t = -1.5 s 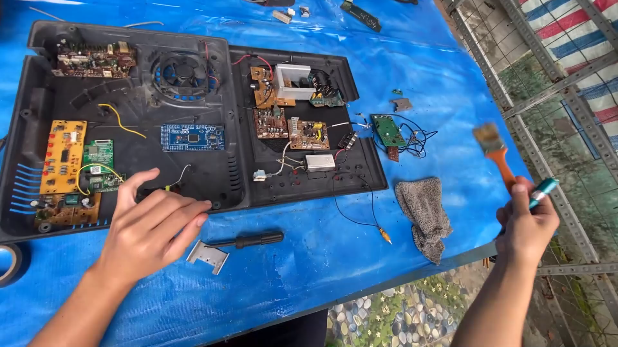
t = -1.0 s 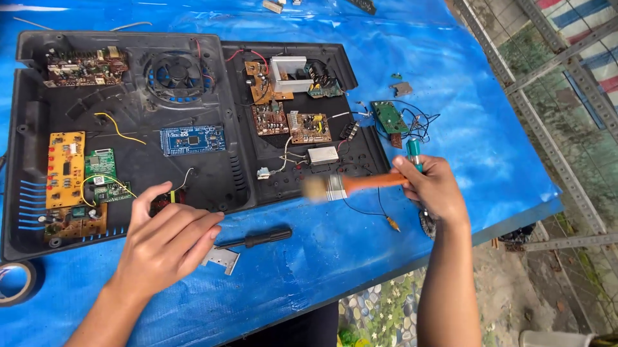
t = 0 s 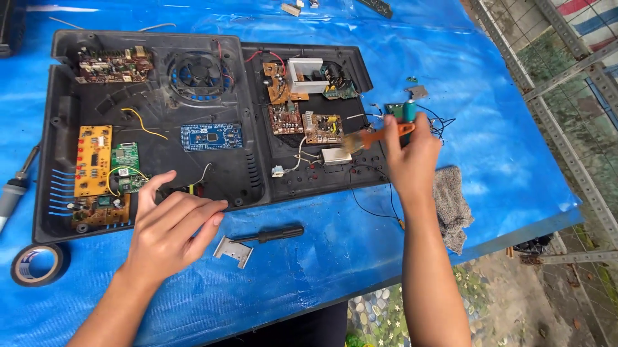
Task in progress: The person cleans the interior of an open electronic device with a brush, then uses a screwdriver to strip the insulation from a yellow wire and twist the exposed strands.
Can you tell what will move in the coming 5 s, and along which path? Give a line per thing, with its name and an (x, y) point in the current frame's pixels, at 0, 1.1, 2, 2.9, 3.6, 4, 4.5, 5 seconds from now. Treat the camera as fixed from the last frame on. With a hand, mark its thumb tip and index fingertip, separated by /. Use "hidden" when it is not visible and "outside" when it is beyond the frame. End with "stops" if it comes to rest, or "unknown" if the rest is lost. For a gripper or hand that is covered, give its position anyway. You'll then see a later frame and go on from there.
orange-handled paintbrush: (375, 136) (341, 174) (251, 163) (252, 143) (244, 141) (237, 172) (244, 175) (245, 172)
small teal hand tool: (408, 116) (373, 149) (266, 130) (257, 117) (252, 116) (240, 141) (238, 147) (237, 148)
left hand: (220, 211)/(222, 207) (205, 205)/(210, 203) (206, 213)/(191, 201) (215, 224)/(192, 210) (215, 218)/(195, 207) stops
right hand: (388, 119)/(398, 133) (359, 155)/(362, 172) (253, 147)/(262, 153) (250, 137)/(271, 136) (246, 137)/(261, 134) (235, 162)/(240, 155) (236, 168)/(244, 160) (240, 169)/(251, 162)

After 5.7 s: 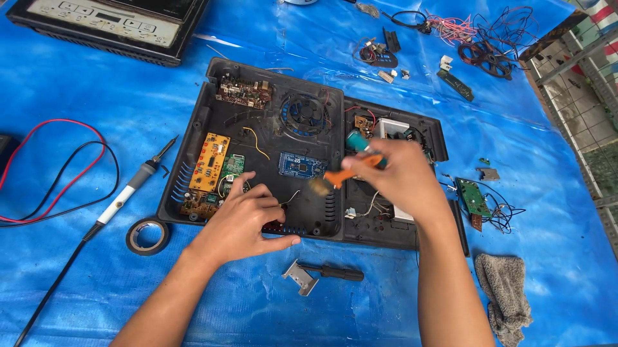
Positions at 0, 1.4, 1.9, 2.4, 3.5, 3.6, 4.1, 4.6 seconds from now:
orange-handled paintbrush: (343, 175) (315, 156) (303, 162) (288, 150) (288, 159) (288, 166) (295, 167) (280, 150)
small teal hand tool: (359, 144) (349, 133) (332, 139) (304, 119) (299, 126) (296, 131) (304, 129) (293, 109)
right hand: (350, 162)/(357, 167) (324, 139)/(332, 145) (313, 142)/(318, 157) (291, 127)/(302, 144) (293, 137)/(298, 147) (290, 146)/(295, 153) (303, 140)/(306, 151) (285, 120)/(300, 137)

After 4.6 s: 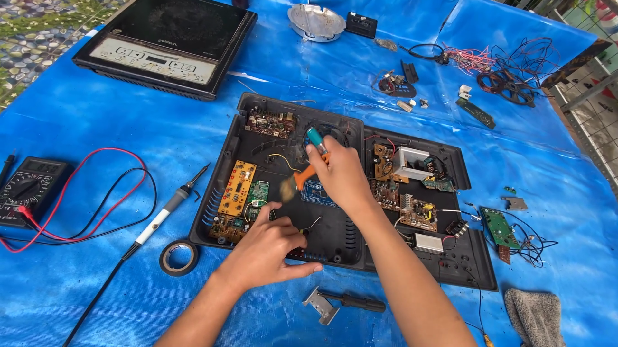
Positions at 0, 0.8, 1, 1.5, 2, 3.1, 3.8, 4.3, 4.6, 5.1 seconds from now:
orange-handled paintbrush: (303, 176) (299, 163) (305, 165) (307, 146) (293, 134) (267, 141) (296, 134) (299, 137) (294, 140) (259, 128)
small teal hand tool: (316, 139) (310, 134) (315, 136) (321, 126) (299, 110) (263, 132) (305, 119) (306, 119) (302, 120) (269, 102)
right hand: (308, 148)/(322, 164) (305, 144)/(318, 154) (311, 147)/(322, 153) (314, 132)/(325, 140) (297, 120)/(310, 126) (269, 139)/(283, 137) (303, 128)/(315, 130) (305, 127)/(317, 131) (300, 130)/(312, 134) (264, 112)/(275, 120)

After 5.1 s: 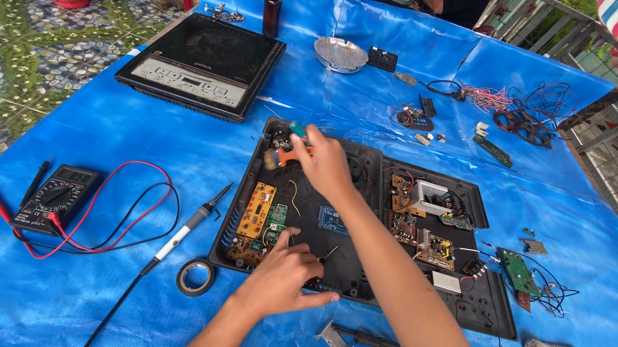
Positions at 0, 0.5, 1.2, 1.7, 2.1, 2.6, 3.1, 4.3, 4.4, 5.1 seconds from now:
orange-handled paintbrush: (288, 155) (287, 147) (447, 206) (541, 326) stops
small teal hand tool: (298, 130) (298, 124) (528, 235) outside (487, 298) (474, 317) (486, 320) (491, 321) stops
short yellow wire: (294, 198) (294, 198) (294, 198) (294, 198) (294, 198) (309, 196) (292, 171) (292, 177) (314, 176) hidden
left hand: (338, 297)/(308, 283) (338, 298)/(309, 284) (332, 299)/(311, 285) (330, 269)/(320, 260) (274, 219)/(292, 207) (300, 196)/(301, 196) (293, 158)/(292, 155) (297, 164)/(299, 172) (308, 173)/(312, 176) (307, 174)/(318, 172)
right hand: (293, 139)/(302, 147) (294, 132)/(303, 140) (501, 229)/(492, 228) outside (487, 309)/(484, 297) (474, 324)/(470, 310) (488, 327)/(483, 314) (493, 329)/(487, 313) stops

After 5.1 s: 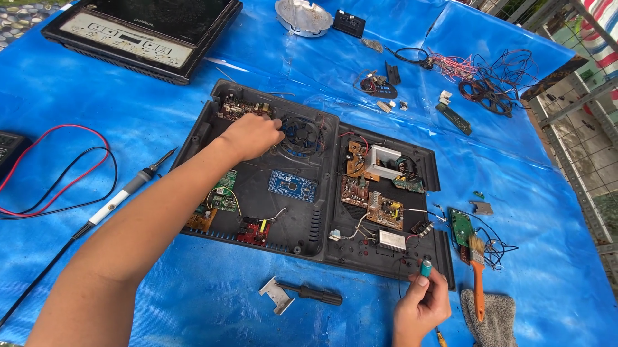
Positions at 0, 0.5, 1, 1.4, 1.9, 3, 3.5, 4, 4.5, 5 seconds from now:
left hand: (261, 139)/(274, 137) (259, 141)/(277, 137) (270, 147)/(268, 146) (278, 135)/(268, 140) (245, 136)/(246, 141) (238, 139)/(244, 145) (268, 142)/(260, 138) (243, 134)/(252, 139) (238, 135)/(253, 140) (242, 138)/(254, 144)

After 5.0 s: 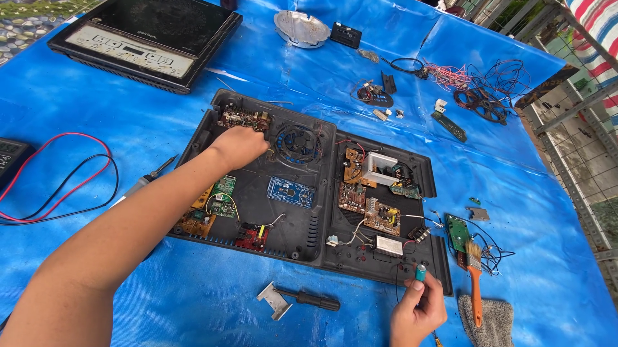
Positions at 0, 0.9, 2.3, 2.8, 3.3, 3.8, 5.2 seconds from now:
small teal hand tool: (421, 275) (421, 274) (272, 127) (268, 133) (298, 129) (298, 138) (326, 152)
short yellow wire: (269, 150) (271, 150) (254, 136) (251, 131) (269, 137) (274, 149) (289, 147)
left hand: (241, 145)/(253, 152) (239, 140)/(263, 142) (241, 137)/(244, 142) (238, 134)/(236, 138) (248, 137)/(250, 142) (264, 159)/(262, 150) (275, 145)/(276, 143)
right hand: (421, 280)/(417, 268) (420, 280)/(417, 269) (273, 131)/(272, 130) (271, 136)/(269, 135) (289, 137)/(285, 142) (286, 143)/(281, 150) (304, 156)/(297, 161)

